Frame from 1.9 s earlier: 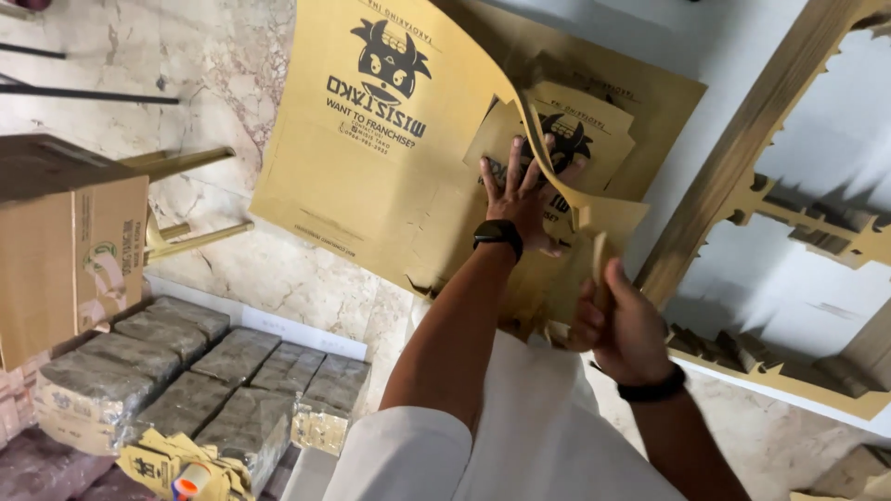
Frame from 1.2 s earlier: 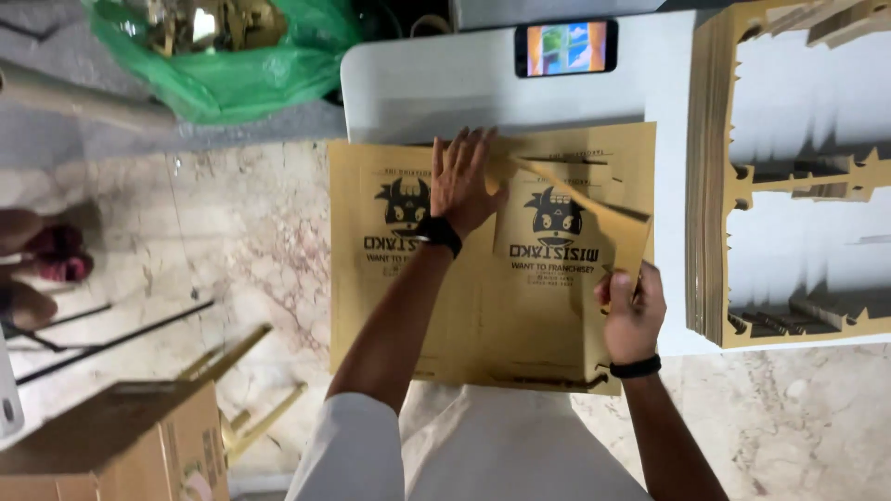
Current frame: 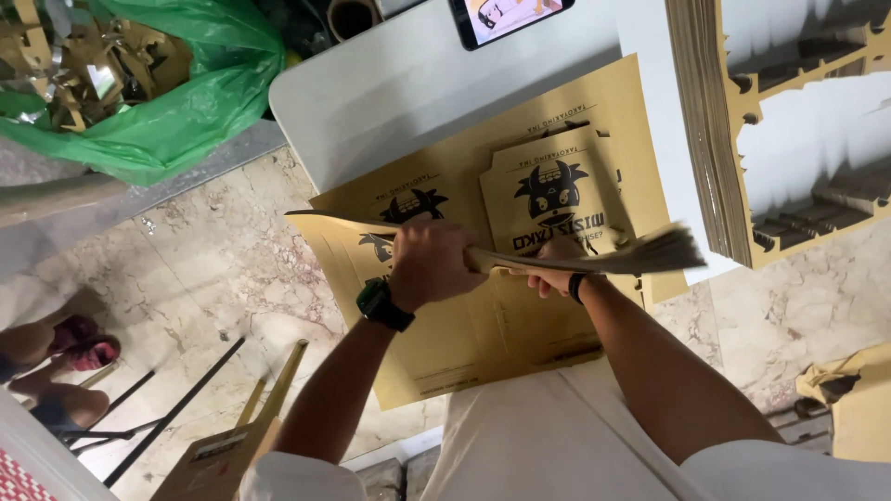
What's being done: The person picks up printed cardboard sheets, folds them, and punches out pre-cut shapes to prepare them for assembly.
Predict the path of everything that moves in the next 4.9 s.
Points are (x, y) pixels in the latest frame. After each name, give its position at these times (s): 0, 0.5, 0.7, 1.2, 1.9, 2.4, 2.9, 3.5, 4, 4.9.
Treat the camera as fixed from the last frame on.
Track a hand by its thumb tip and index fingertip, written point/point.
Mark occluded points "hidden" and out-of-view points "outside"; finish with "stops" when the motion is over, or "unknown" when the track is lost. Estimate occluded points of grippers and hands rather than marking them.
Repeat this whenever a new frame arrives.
bundle of printed cardboard sheets: (490, 271) (489, 288) (499, 302) (517, 314) (489, 294) (492, 273) (489, 252) (503, 259) (499, 272) (501, 259)
left hand: (469, 257)/(464, 261) (464, 301)/(454, 286) (494, 317)/(476, 321) (496, 305)/(505, 329) (478, 274)/(477, 267) (503, 281)/(493, 280) (497, 351)/(497, 354) (515, 364)/(507, 348) (515, 360)/(509, 351) (565, 345)/(552, 349)
right hand: (521, 268)/(528, 287) (507, 263)/(533, 284) (507, 258)/(531, 281) (507, 296)/(529, 307) (518, 268)/(535, 289) (504, 289)/(531, 309) (535, 311)/(550, 322) (554, 353)/(582, 349) (545, 345)/(566, 335) (558, 356)/(585, 346)

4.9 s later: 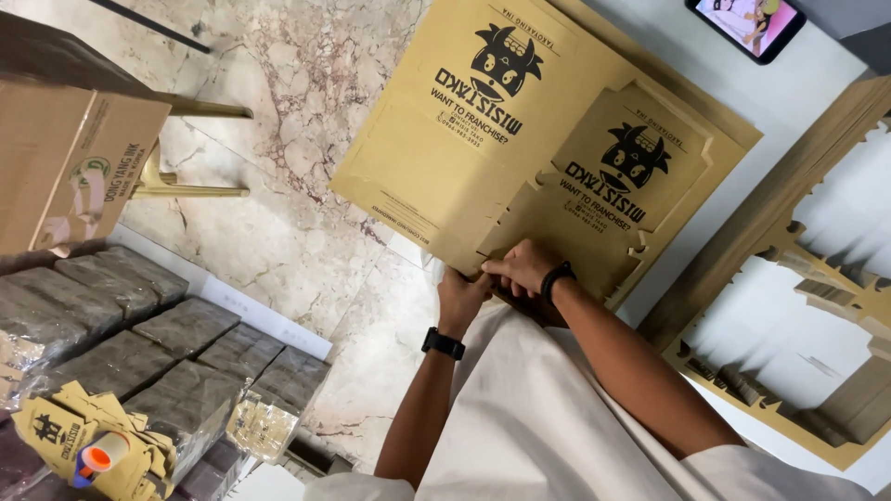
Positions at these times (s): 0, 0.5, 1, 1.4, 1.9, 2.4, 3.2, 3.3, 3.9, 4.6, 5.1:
bundle of printed cardboard sheets: (532, 156) (528, 159) (526, 157) (548, 157) (536, 159) (538, 168) (518, 157) (525, 151) (524, 155) (530, 150) (514, 148)
left hand: (493, 267)/(474, 267) (487, 269)/(473, 283) (459, 241)/(455, 252) (486, 250)/(473, 273) (471, 245)/(469, 257) (473, 245)/(471, 255) (569, 294)/(579, 268) (593, 308)/(623, 250) (604, 310)/(630, 229) (545, 281)/(613, 256) (548, 281)/(615, 254)
right hand: (481, 266)/(504, 284) (487, 262)/(506, 282) (482, 274)/(508, 287) (490, 271)/(501, 276) (487, 275)/(499, 276) (486, 270)/(496, 277) (573, 318)/(552, 330) (572, 314)/(551, 327) (554, 317)/(548, 335) (570, 323)/(547, 339) (541, 322)/(543, 327)

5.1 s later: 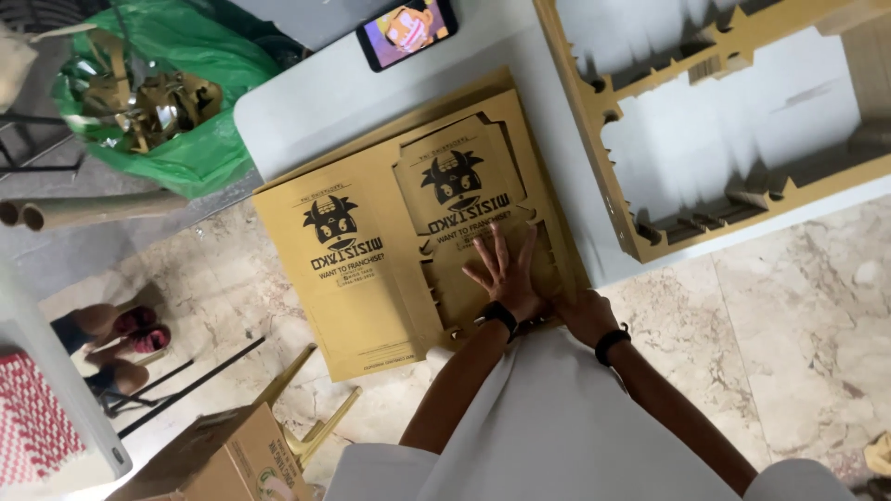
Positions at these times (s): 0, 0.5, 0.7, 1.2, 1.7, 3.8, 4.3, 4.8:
bunch of die-cut cardboard box blanks: (473, 227) (473, 227) (473, 227) (473, 227) (473, 227) outside outside outside
left hand: (515, 294)/(531, 229) (522, 290)/(530, 230) (519, 290)/(529, 226) (551, 330)/(543, 326) (535, 328)/(520, 330) unknown
right hand: (555, 313)/(567, 309) (554, 311)/(562, 322) (553, 303)/(567, 322) (567, 295)/(566, 320) (546, 319)/(541, 316) outside outside (870, 71)/(882, 58)

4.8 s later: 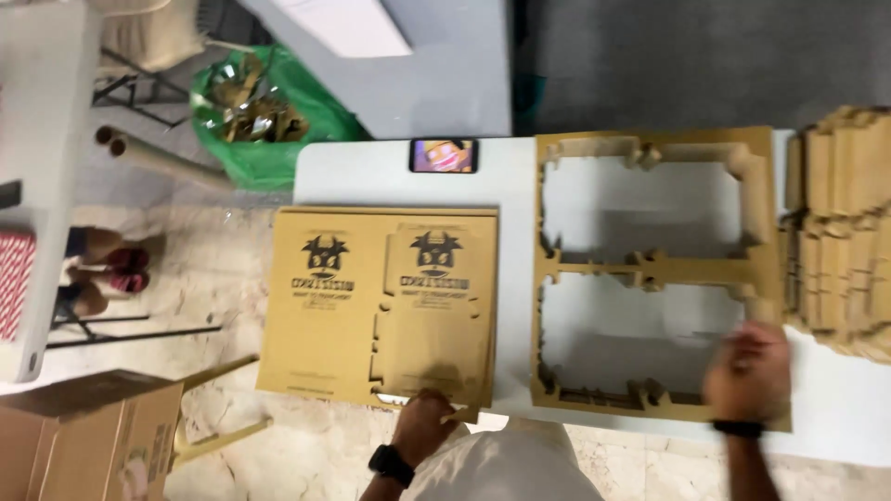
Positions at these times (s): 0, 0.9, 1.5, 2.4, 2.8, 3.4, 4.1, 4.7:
bundle of printed cardboard sheets: (376, 309) (382, 310) (374, 308) (378, 306) (376, 305) (371, 300) (378, 301) (355, 285)
left hand: (457, 421)/(454, 412) (294, 279)/(283, 268) (279, 274)/(275, 277) (351, 297)/(340, 234) (352, 300)/(347, 237) (348, 294)/(348, 237) (348, 247)/(298, 220) (341, 253)/(302, 219)
right hand: (742, 338)/(749, 332) (383, 274)/(406, 265) (369, 271)/(392, 259) (374, 253)/(396, 253) (374, 257)/(388, 262) (371, 254)/(386, 254) (383, 256)/(394, 259) (348, 258)/(367, 267)

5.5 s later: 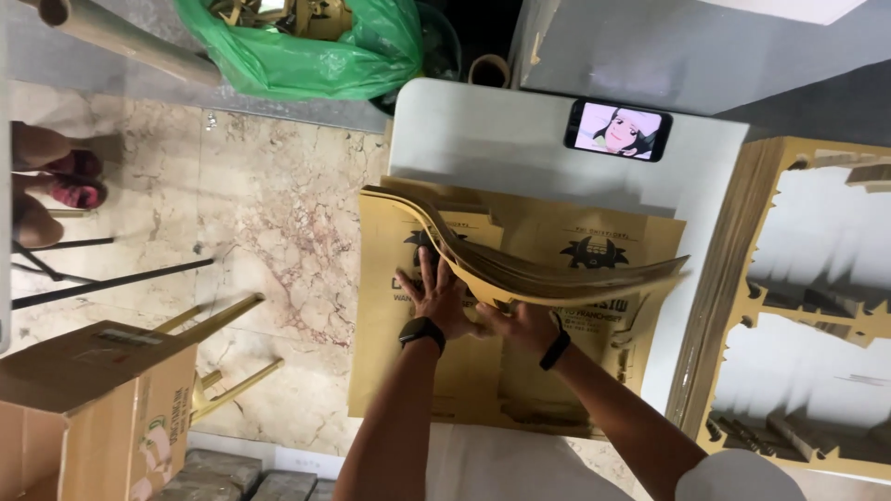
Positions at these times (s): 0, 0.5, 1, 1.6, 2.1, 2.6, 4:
left hand: (487, 337)/(468, 276) (489, 332)/(479, 251) (493, 332)/(479, 252) (488, 332)/(479, 256) (487, 333)/(478, 258) (482, 335)/(480, 253) (389, 233)/(378, 244)
right hand: (475, 304)/(499, 322) (502, 248)/(482, 278) (498, 248)/(499, 290) (511, 261)/(492, 305) (502, 255)/(506, 297) (501, 265)/(497, 266) (383, 254)/(386, 270)

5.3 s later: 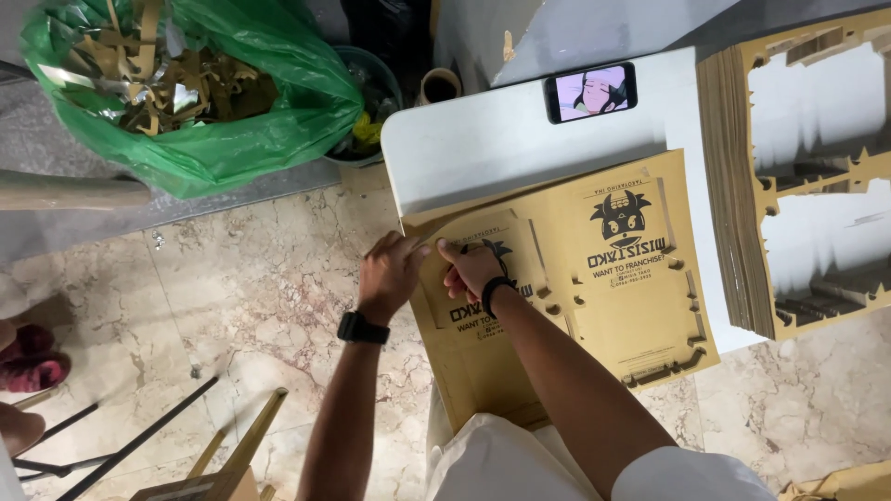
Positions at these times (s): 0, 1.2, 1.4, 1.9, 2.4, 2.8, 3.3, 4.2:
left hand: (431, 248)/(425, 242) (450, 246)/(447, 238) (440, 246)/(443, 211) (427, 258)/(412, 233) (435, 259)/(397, 258) (432, 255)/(408, 258) (428, 263)/(409, 261) (415, 249)/(415, 241)
right hand: (436, 242)/(444, 283) (449, 254)/(448, 281) (444, 244)/(439, 280) (428, 252)/(445, 287) (431, 249)/(442, 259) (446, 264)/(447, 279) (453, 266)/(461, 279) (430, 245)/(446, 272)

